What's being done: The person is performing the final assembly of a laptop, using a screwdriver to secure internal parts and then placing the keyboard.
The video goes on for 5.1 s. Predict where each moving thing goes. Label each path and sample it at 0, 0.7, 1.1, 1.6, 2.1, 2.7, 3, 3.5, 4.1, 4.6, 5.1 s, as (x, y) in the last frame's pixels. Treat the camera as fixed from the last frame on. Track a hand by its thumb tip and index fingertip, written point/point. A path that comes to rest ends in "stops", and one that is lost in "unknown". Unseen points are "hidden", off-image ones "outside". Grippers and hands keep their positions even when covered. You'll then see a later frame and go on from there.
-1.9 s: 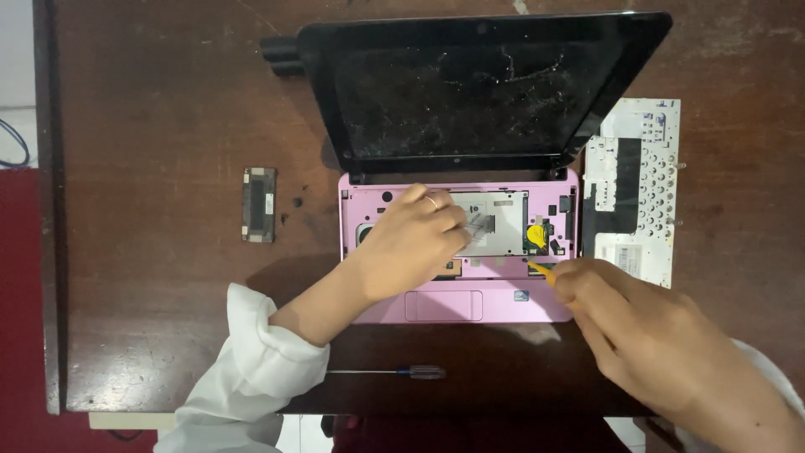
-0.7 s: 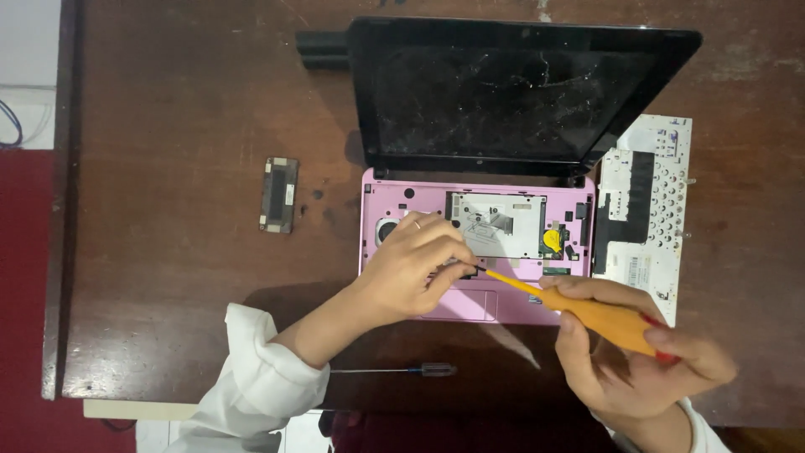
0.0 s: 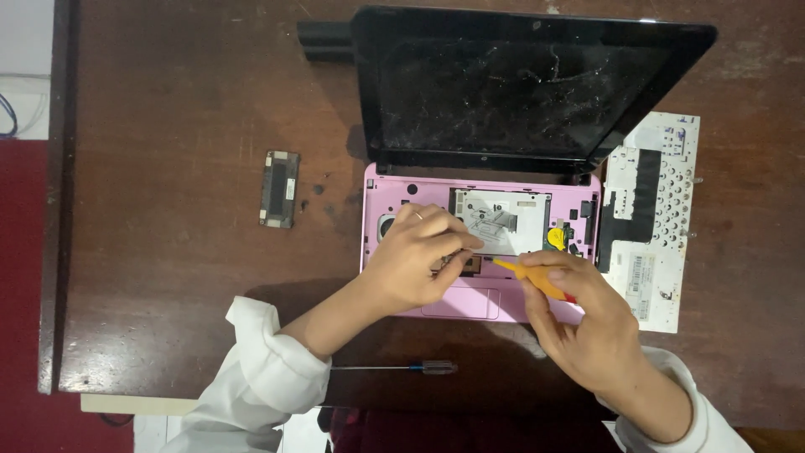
yellow screwdriver with red cap: (538, 278) (514, 278) (524, 269) (510, 267) (508, 261) (504, 269) (507, 269) (504, 266) (511, 267) (507, 272) (512, 274)
left hand: (466, 252)/(476, 250) (506, 281)/(513, 265) (504, 270)/(519, 258) (438, 200)/(460, 190) (442, 205)/(453, 201) (445, 210)/(457, 207) stops
right hand: (526, 289)/(543, 269) (514, 298)/(548, 277) (523, 311)/(531, 229) (514, 258)/(568, 275) (543, 292)/(530, 276) (540, 304)/(518, 286) (518, 307)/(520, 271) (525, 306)/(519, 268) (547, 295)/(534, 276) (540, 302)/(523, 280) (521, 299)/(526, 276)

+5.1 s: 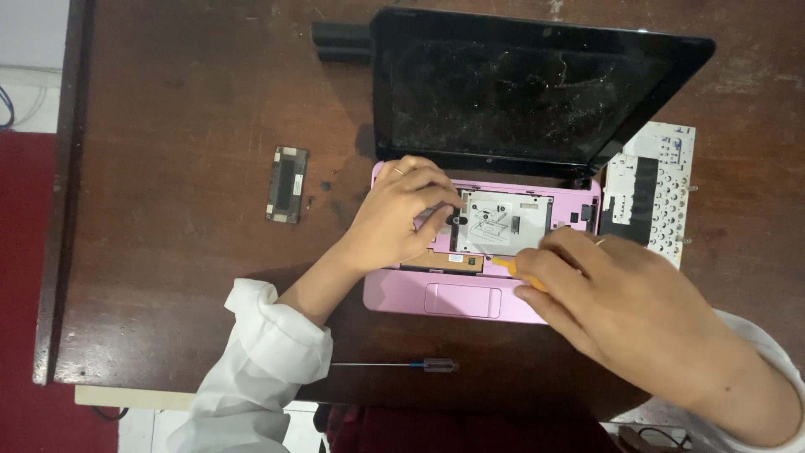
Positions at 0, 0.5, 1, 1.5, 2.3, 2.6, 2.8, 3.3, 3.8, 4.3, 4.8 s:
yellow screwdriver with red cap: (514, 269) (517, 263) (503, 268) (499, 257) (738, 272) (643, 279) (613, 253) (605, 253) stops
screwdriver with clear blue handle: (401, 365) (401, 365) (401, 365) (401, 365) (401, 365) (401, 365) (401, 365) (405, 368) (437, 388) (644, 279) (614, 245)
left hand: (448, 209)/(461, 208) (448, 210)/(461, 208) (456, 225)/(470, 212) (461, 220)/(471, 204) (438, 200)/(458, 173) (413, 199)/(438, 181) (424, 191)/(447, 179) (422, 191)/(443, 177) (426, 191)/(446, 175) (424, 192)/(444, 175) (447, 196)/(450, 173)
right hand: (525, 292)/(530, 270) (518, 270)/(541, 259) (523, 291)/(513, 296) (541, 299)/(517, 284) (733, 243)/outside (636, 261)/(648, 211) (612, 240)/(624, 201) (452, 354)/(461, 336) (492, 373)/(500, 372) (674, 242)/(670, 214) (642, 245)/(711, 214)

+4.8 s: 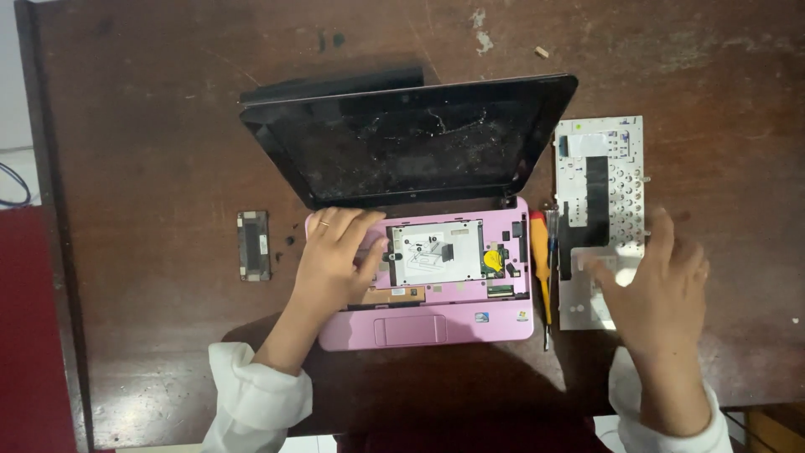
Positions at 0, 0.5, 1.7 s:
pink laptop keyboard with silver back: (601, 223) (640, 247) (365, 256)
left hand: (379, 241)/(380, 218) (404, 263)/(398, 219) (266, 340)/(279, 343)
right hand: (581, 258)/(651, 215) (659, 278)/(664, 246) (469, 330)/(500, 296)

